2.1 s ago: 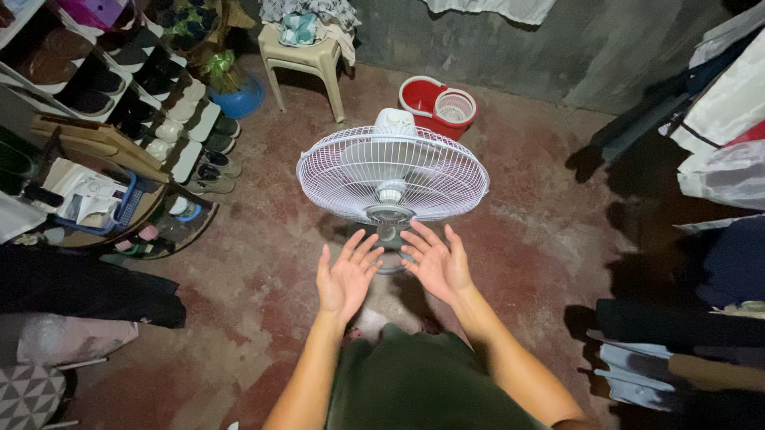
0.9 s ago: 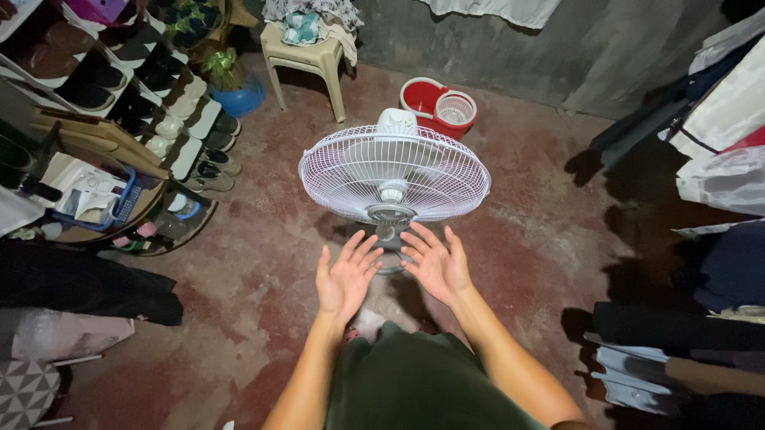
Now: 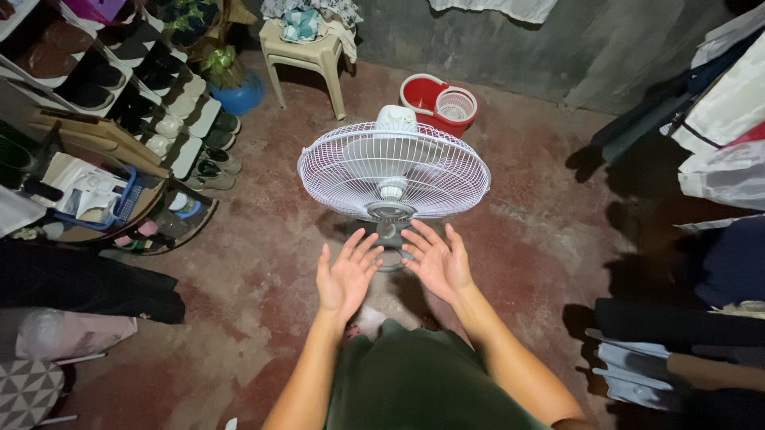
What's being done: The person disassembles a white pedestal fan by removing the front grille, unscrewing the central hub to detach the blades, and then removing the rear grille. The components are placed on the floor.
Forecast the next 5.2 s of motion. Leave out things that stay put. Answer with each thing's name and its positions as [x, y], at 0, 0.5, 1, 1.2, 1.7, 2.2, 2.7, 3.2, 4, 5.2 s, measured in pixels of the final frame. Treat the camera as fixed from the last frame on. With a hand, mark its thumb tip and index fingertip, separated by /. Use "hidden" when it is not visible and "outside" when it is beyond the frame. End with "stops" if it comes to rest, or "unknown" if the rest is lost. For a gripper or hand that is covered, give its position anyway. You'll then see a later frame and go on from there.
left hand: [324, 245]/[363, 231] [322, 237]/[356, 224] [370, 234]/[357, 208] [375, 232]/[361, 206] [305, 188]/[335, 178] [311, 149]/[314, 159] [322, 137]/[323, 152] [329, 149]/[325, 156] [329, 152]/[320, 157] [334, 154]/[312, 163]
right hand: [449, 225]/[412, 222] [453, 221]/[419, 218] [457, 229]/[463, 203] [460, 238]/[468, 204] [500, 196]/[461, 185] [373, 197]/[374, 176] [349, 182]/[339, 133] [349, 181]/[343, 137] [350, 161]/[339, 135] [350, 173]/[338, 144]

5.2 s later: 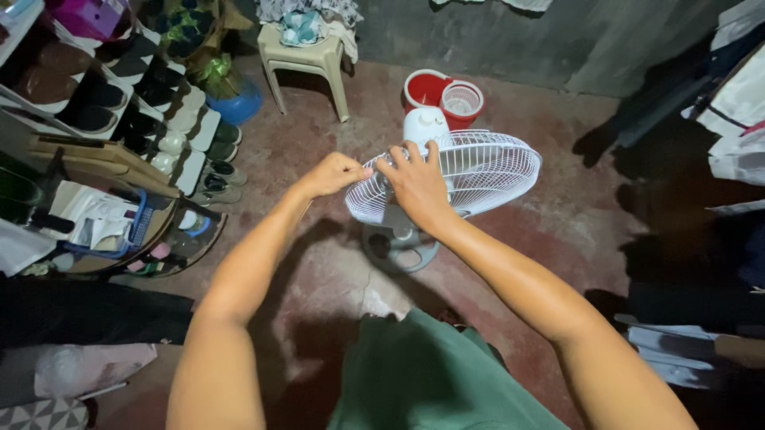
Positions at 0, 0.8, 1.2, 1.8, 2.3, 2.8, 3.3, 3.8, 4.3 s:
white wire front fan grille: [443, 185] [446, 194] [450, 198] [490, 187] [469, 200] [469, 196] [463, 202] [461, 202] [458, 207]
white pedestal fan: [434, 159] [439, 168] [444, 172] [494, 156] [479, 172] [478, 170] [470, 175] [467, 174] [462, 178]
left hand: [371, 172]/[347, 183] [360, 167]/[359, 186] [364, 171]/[347, 189] [517, 211]/[496, 215] [596, 207]/[603, 183] [561, 195]/[571, 176] [564, 198]/[571, 178] [564, 196]/[571, 180] [574, 198]/[578, 179]
right hand: [393, 193]/[380, 164] [395, 188]/[383, 163] [388, 212]/[383, 168] [573, 205]/[575, 189] [557, 205]/[545, 208] [552, 203]/[548, 209] [549, 200]/[544, 224] stops

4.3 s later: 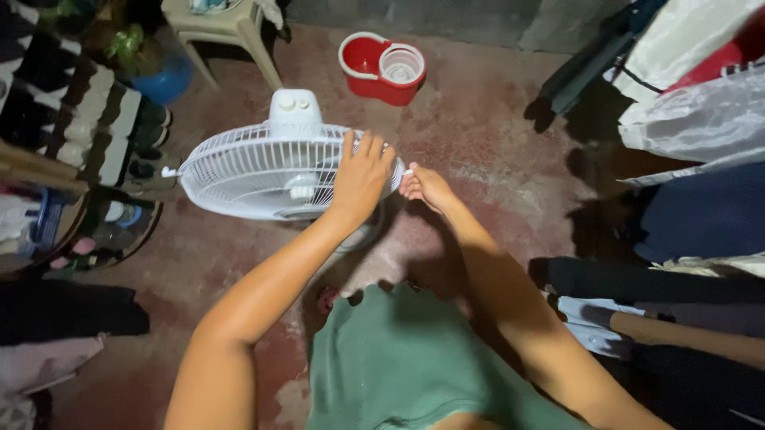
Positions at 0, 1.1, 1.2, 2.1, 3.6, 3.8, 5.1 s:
white wire front fan grille: [289, 180] [345, 168] [345, 168] [354, 178] [350, 186] [354, 185] [333, 176]
white pedestal fan: [295, 148] [341, 137] [341, 137] [346, 150] [341, 157] [350, 155] [333, 144]
left hand: [388, 166]/[389, 145] [231, 203]/[258, 195] [235, 200]/[266, 191] [273, 196]/[283, 193] [278, 202]/[273, 205] [270, 203]/[277, 202] [313, 213]/[345, 201]
right hand: [413, 163]/[404, 184] [419, 193]/[399, 199] [408, 200]/[392, 203] [340, 222]/[335, 222] [280, 259]/[274, 251] [280, 262]/[271, 251] [403, 176]/[386, 181]

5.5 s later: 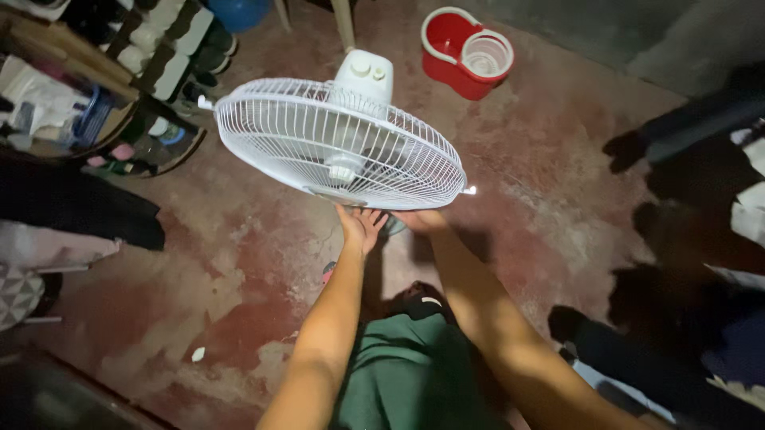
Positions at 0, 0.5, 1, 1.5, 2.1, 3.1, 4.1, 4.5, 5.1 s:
white wire front fan grille: [338, 156] [329, 145] [342, 145] [355, 154] [356, 154] [321, 200] [213, 290] [169, 263] [130, 300]
white pedestal fan: [351, 124] [355, 117] [363, 116] [372, 123] [366, 118] [329, 119] stops
left hand: [333, 202]/[362, 195] [333, 199]/[359, 185] [335, 200]/[364, 184] [340, 199]/[361, 187] [233, 124]/[248, 116] [192, 158]/[220, 151] [100, 387]/[124, 346] [75, 323]/[73, 308] outside
right hand: [417, 181]/[398, 183] [422, 180]/[404, 181] [406, 186]/[389, 184] [421, 194]/[402, 193] [441, 195]/[415, 188] [420, 217]/[391, 209] [297, 237]/[290, 216] [273, 236]/[271, 223] [270, 248]/[262, 248]

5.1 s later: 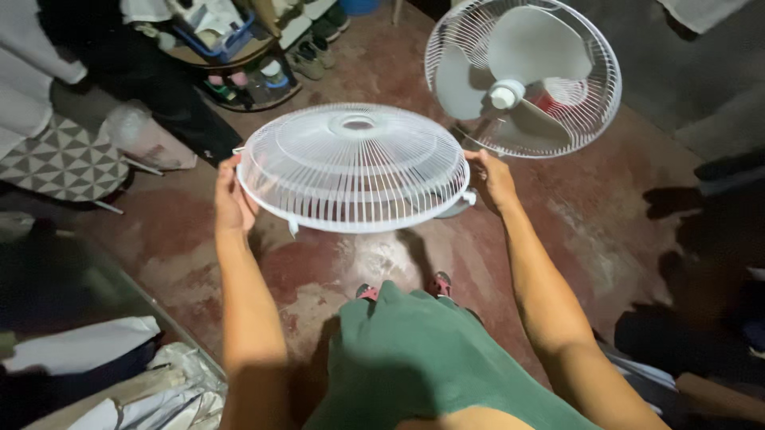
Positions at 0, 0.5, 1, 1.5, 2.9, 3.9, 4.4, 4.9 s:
white wire front fan grille: [354, 161] [354, 144] [350, 124] [352, 153] [304, 209] [305, 195] [315, 178] [315, 178]
left hand: [235, 166]/[243, 153] [251, 183]/[246, 162] [255, 177]/[242, 165] [253, 178]/[261, 176] [292, 248]/[289, 250] [288, 226]/[285, 226] [288, 224]/[297, 224] [349, 221]/[363, 226]
right hand: [478, 155]/[464, 156] [456, 163]/[456, 129] [479, 107]/[462, 117] [455, 125]/[443, 124] [344, 194]/[343, 187] [345, 199]/[353, 190] [344, 200]/[343, 203] [390, 216]/[382, 216]

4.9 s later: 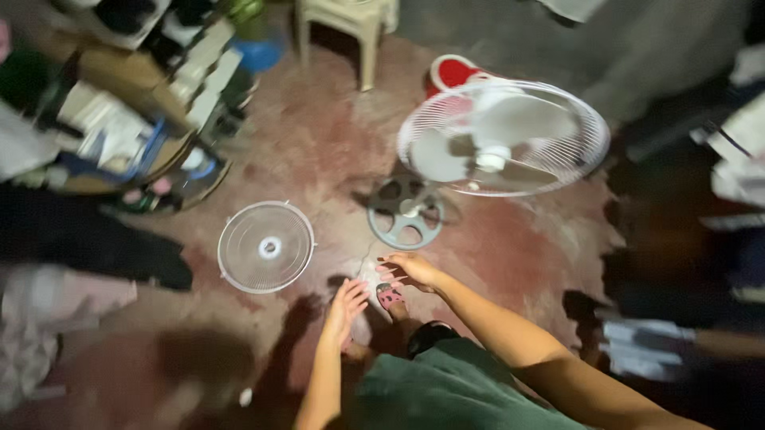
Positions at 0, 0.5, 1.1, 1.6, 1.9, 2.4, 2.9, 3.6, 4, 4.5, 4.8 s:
white pedestal fan: [502, 134] [502, 134] [502, 134] [488, 107] [494, 107] [498, 111] [507, 108] [507, 108] [523, 107] [511, 105] [515, 109]
grey three-blade fan propeller: [493, 147] [493, 147] [493, 147] [483, 124] [487, 125] [491, 130] [499, 126] [499, 126] [517, 124] [501, 127] [504, 128]
white fan hub cap: [490, 161] [490, 161] [490, 161] [486, 136] [487, 140] [492, 145] [495, 142] stops
left hand: [344, 279]/[359, 277] [423, 238]/[431, 240] [464, 145]/[455, 139] [490, 119]/[487, 124] [491, 123]/[481, 127] [481, 132]/[468, 137] [435, 174]/[429, 184] [462, 122]/[439, 100] [507, 121]/[508, 95] [498, 131]/[486, 119] [499, 123]/[490, 117]
right hand: [389, 257]/[378, 259] [498, 214]/[481, 214] [511, 164]/[488, 170] [498, 137]/[475, 149] [499, 138]/[478, 145] [495, 144]/[478, 152] [489, 183]/[496, 170] [525, 151]/[495, 151] [514, 155]/[503, 151] [504, 144]/[485, 152] [504, 141]/[490, 153]

